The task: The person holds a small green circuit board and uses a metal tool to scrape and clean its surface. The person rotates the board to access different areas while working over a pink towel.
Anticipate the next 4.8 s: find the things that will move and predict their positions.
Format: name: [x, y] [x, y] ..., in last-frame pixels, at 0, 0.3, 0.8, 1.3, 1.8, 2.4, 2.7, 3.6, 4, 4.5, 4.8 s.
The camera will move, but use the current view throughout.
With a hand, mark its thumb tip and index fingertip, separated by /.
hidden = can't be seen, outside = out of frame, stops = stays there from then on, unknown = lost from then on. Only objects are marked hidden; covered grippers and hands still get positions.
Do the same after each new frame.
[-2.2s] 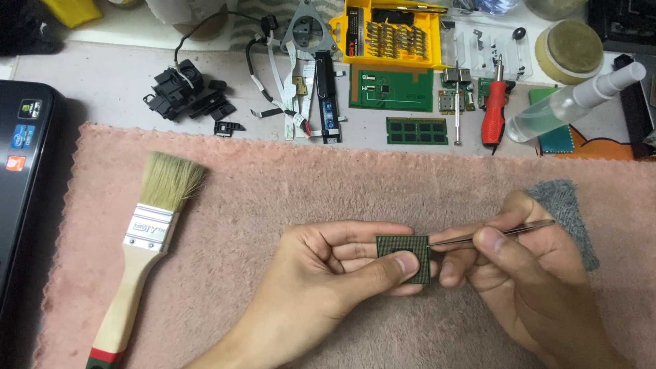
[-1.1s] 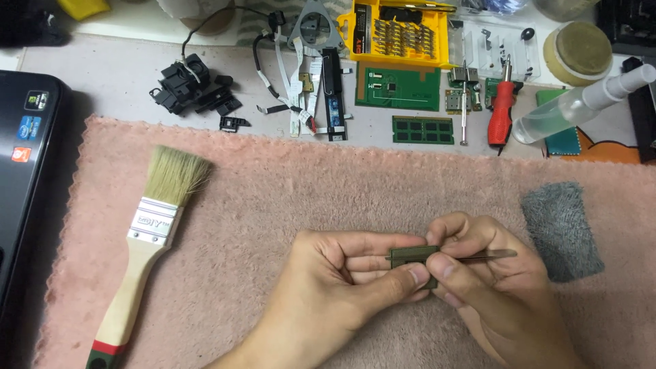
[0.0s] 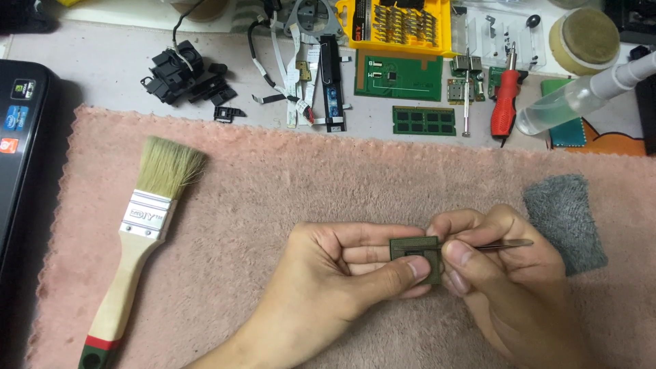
metal tweezers: [467, 246] [479, 243] [490, 243] [502, 249] [496, 242] [503, 236] [499, 234] [496, 235] [485, 244] stops
left hand: [422, 271]/[429, 240] [421, 271]/[430, 236] [420, 268]/[430, 236] [421, 269]/[428, 242] [418, 261]/[423, 237] [414, 260]/[421, 232] [414, 262]/[424, 233] [414, 260]/[422, 230] [419, 265]/[429, 236] stops
right hand: [455, 255]/[469, 250] [466, 247]/[484, 249] [473, 243]/[490, 252] [479, 247]/[496, 257] [476, 246]/[489, 245] [488, 238]/[502, 239] [489, 235]/[502, 235] [486, 240]/[504, 241] [468, 253]/[486, 250] [464, 259]/[480, 251] [463, 260]/[480, 255]

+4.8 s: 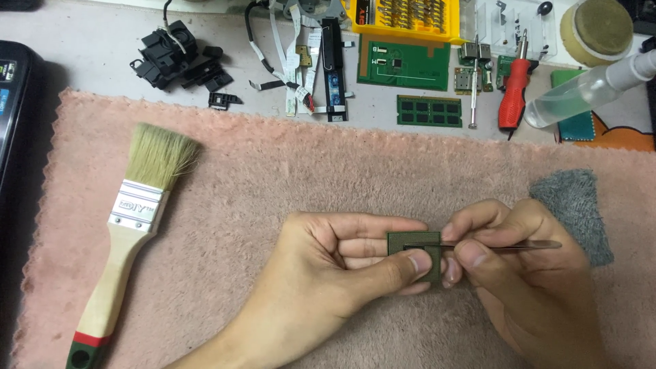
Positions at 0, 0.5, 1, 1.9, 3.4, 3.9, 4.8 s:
metal tweezers: [489, 245] [491, 248] [480, 251] [460, 250] [478, 251] [480, 248] [486, 245]
right hand: [468, 256]/[487, 251] [466, 258]/[482, 254] [455, 262]/[476, 255] [443, 261]/[455, 256] [469, 252]/[457, 215] [473, 246]/[465, 206] [488, 236]/[484, 214]

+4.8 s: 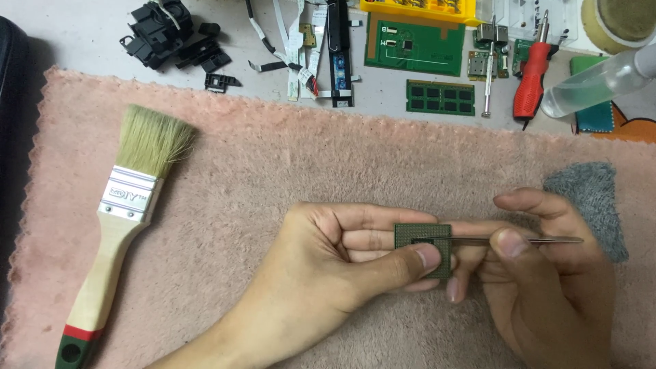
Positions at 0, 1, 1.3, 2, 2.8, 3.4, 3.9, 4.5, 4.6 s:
small green square CPU chip: [422, 250] [423, 251] [422, 248] [421, 246] [418, 243] [420, 245] [439, 258] [427, 242] [424, 240]
metal tweezers: [498, 240] [517, 245] [519, 239] [527, 235] [529, 231] [523, 234] [459, 249] [489, 229] [487, 226]
left hand: [430, 258]/[445, 227] [434, 260]/[443, 229] [433, 256]/[442, 226] [432, 256]/[441, 222] [428, 251]/[435, 219] [431, 255]/[437, 219] [447, 282]/[456, 236] [439, 261]/[448, 216] [434, 258]/[441, 214]
right hand: [501, 231]/[497, 208] [499, 242]/[503, 229] [511, 235]/[513, 225] [522, 233]/[532, 224] [526, 229]/[536, 219] [518, 229]/[530, 228] [458, 251]/[438, 218] [496, 231]/[474, 189] [498, 227]/[474, 182]

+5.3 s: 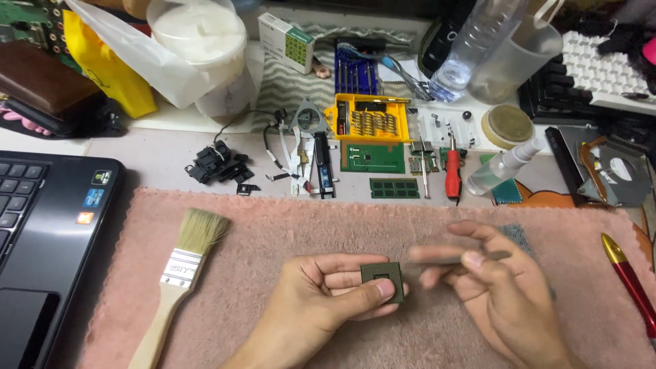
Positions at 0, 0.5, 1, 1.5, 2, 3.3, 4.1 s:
small green square CPU chip: [382, 282] [378, 275] [376, 270] [375, 260] [376, 261] [362, 251] [380, 255]
metal tweezers: [460, 260] [479, 232] [478, 237] [468, 233] [446, 236] [452, 235] [458, 237]
left hand: [386, 292]/[390, 266] [382, 283]/[388, 255] [380, 273]/[386, 250] [387, 296]/[383, 243] [375, 268]/[381, 242] [356, 257]/[354, 238] [363, 265]/[370, 235]
right hand: [466, 258]/[448, 236] [471, 244]/[471, 219] [461, 241]/[457, 229] [450, 239]/[447, 223] [435, 246]/[429, 225] [445, 248]/[442, 235] [451, 244]/[444, 227]

